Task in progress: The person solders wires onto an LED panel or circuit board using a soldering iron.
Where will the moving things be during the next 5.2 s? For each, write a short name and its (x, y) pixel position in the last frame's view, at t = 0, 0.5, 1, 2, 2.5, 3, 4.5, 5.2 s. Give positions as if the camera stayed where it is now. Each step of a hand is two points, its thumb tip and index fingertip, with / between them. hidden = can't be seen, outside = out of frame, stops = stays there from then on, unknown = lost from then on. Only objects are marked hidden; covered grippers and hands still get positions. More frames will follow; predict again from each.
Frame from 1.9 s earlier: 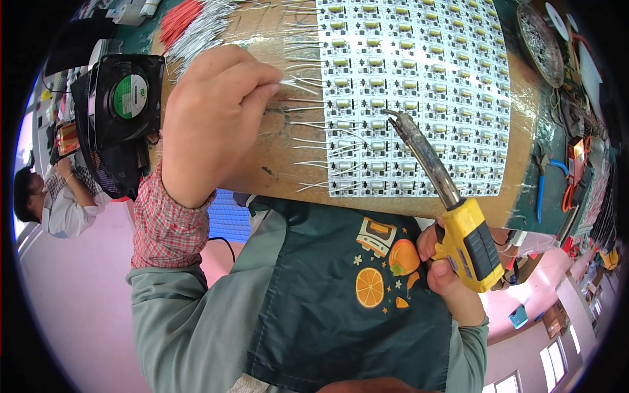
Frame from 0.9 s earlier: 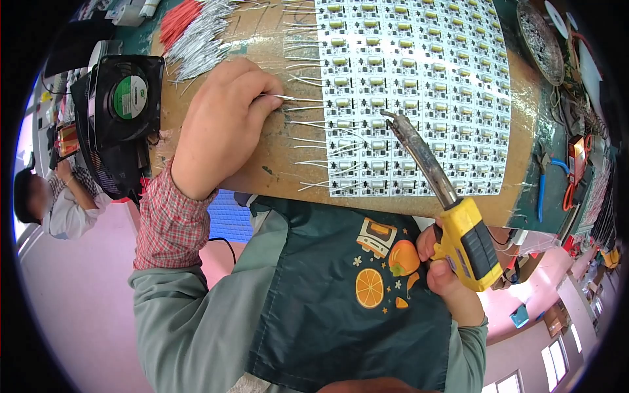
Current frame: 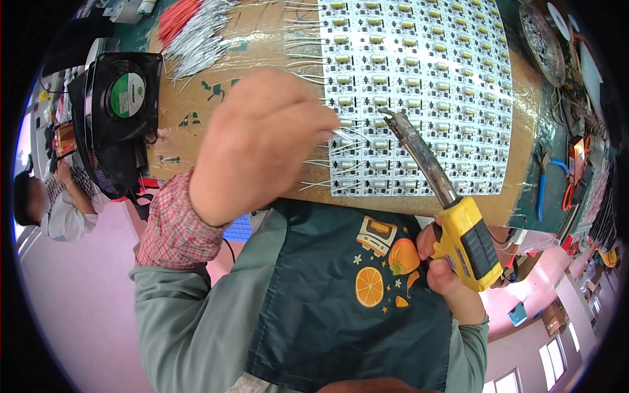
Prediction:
yellow soldering gun: (456, 216) (465, 216) (471, 218) (448, 203) (450, 198) (468, 203) (472, 203) (476, 199)
small bunch of white wires: (340, 132) (372, 141) (362, 129) (362, 121) stops
left hand: (315, 131)/(325, 121) (350, 133)/(357, 128) (342, 129)/(353, 121) unknown
right hand: (427, 262)/(426, 237) (432, 274)/(440, 212) (439, 273)/(443, 209) (408, 260)/(423, 215) (424, 248)/(424, 242) (438, 259)/(435, 236) (446, 262)/(438, 229) (451, 263)/(445, 193)

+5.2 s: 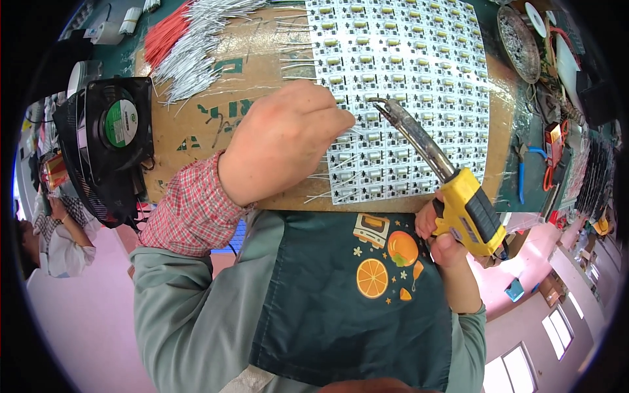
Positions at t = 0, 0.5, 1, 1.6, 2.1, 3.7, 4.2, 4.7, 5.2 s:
yellow soldering gun: (457, 189) (462, 187) (461, 189) (457, 186) (449, 190) (466, 186) (450, 195) (446, 189) (443, 186)
right hand: (439, 246)/(428, 185) (445, 243)/(435, 184) (443, 247)/(432, 184) (439, 246)/(430, 184) (429, 249)/(424, 211) (456, 258)/(438, 185) (434, 265)/(428, 199) (437, 256)/(425, 201) (428, 254)/(422, 209)

